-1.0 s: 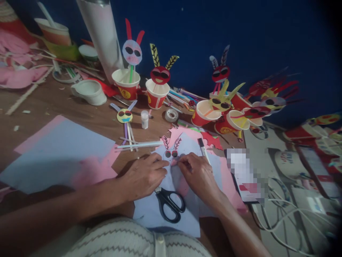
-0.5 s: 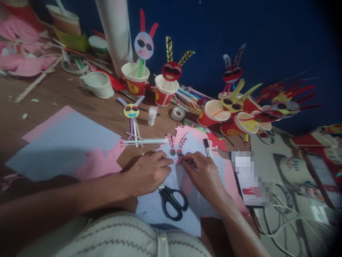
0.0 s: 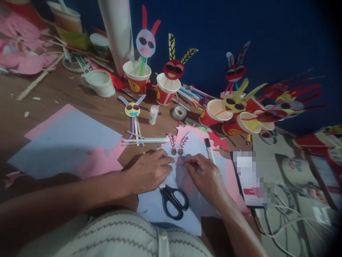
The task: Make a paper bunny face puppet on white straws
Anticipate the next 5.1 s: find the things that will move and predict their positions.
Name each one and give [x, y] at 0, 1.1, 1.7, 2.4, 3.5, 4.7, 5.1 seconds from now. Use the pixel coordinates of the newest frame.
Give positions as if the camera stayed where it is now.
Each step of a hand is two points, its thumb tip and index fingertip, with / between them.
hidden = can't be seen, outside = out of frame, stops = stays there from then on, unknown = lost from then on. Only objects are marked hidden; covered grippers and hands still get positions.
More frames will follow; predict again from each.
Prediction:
small pink paper mouth piece: [181, 161] [178, 171] [177, 171] hidden [169, 171] [174, 171] [172, 172]
left hand: [169, 173]/[168, 174] [173, 174]/[175, 176] [168, 159]/[170, 161] [167, 161]/[170, 163] [168, 162]/[172, 166] [174, 168]/[168, 172] [175, 169]/[170, 174]
right hand: [189, 163]/[187, 166] [183, 171]/[184, 176] [181, 171]/[176, 172] [175, 173]/[175, 174] [176, 172]/[175, 174] [186, 175]/[184, 174] [174, 177]/[175, 173]

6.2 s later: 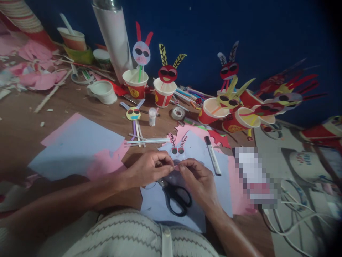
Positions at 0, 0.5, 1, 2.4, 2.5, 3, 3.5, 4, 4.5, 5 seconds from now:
small pink paper mouth piece: [176, 168] [175, 174] [189, 161] [177, 159] stops
left hand: [174, 169]/[172, 171] [171, 173]/[168, 177] [173, 170]/[176, 168] [173, 172]/[174, 166] [173, 172]/[174, 166] [175, 174]/[178, 163] [177, 178]/[178, 161] stops
right hand: [182, 166]/[179, 167] [181, 172]/[182, 177] [196, 159]/[196, 165] [182, 156]/[183, 160] [182, 157]/[183, 161] [182, 157]/[183, 161] [182, 157]/[183, 162] [182, 157]/[184, 161] [196, 153]/[195, 153] [185, 167]/[180, 159]

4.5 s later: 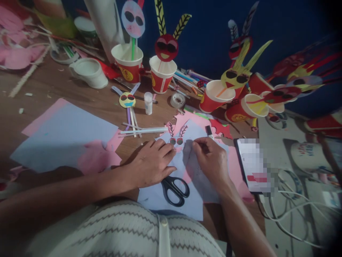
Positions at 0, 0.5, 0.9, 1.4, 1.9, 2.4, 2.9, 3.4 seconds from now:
left hand: [176, 168]/[177, 152] [175, 168]/[176, 153] [173, 163]/[175, 153] [174, 164]/[174, 154] [173, 163]/[175, 153] [171, 163]/[176, 153] [168, 163]/[173, 163] [163, 164]/[170, 165]
right hand: [195, 144]/[194, 144] [184, 159]/[179, 150] [181, 158]/[176, 149] [184, 157]/[179, 149] [183, 159]/[177, 150] [188, 154]/[183, 148] [211, 145]/[212, 141] [218, 144]/[217, 143]

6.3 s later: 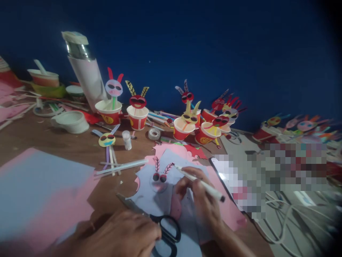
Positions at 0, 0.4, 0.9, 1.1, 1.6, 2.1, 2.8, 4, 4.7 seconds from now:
white marker with black end: [199, 183] [189, 184] [181, 183] [179, 183] [173, 184] [172, 185] [173, 185] [177, 185] [178, 184]
left hand: [144, 243]/[156, 246] [143, 221]/[158, 219] [142, 208]/[156, 207] [144, 207]/[155, 208] [146, 211]/[157, 207] [147, 211]/[157, 207] [147, 210]/[156, 208] [146, 209]/[156, 208] [147, 206]/[154, 210]
right hand: [197, 179]/[185, 172] [181, 185]/[176, 178] [171, 189]/[171, 186] [171, 189]/[170, 187] [168, 191]/[167, 188] [167, 190]/[164, 188] [168, 190]/[166, 189] [170, 190]/[171, 190] [172, 187]/[174, 189]

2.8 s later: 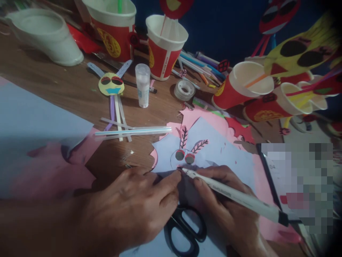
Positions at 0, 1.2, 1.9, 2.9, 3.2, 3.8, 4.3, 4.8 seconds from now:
white marker with black end: [235, 196] [241, 195] [245, 194] [261, 202] [254, 217] [232, 206] [229, 202] [229, 204]
right hand: [199, 179]/[197, 178] [202, 180]/[203, 181] [205, 177]/[208, 179] [211, 181]/[216, 175] [211, 182]/[206, 173] [204, 179]/[199, 171] [202, 183]/[197, 170] [204, 181]/[199, 169]

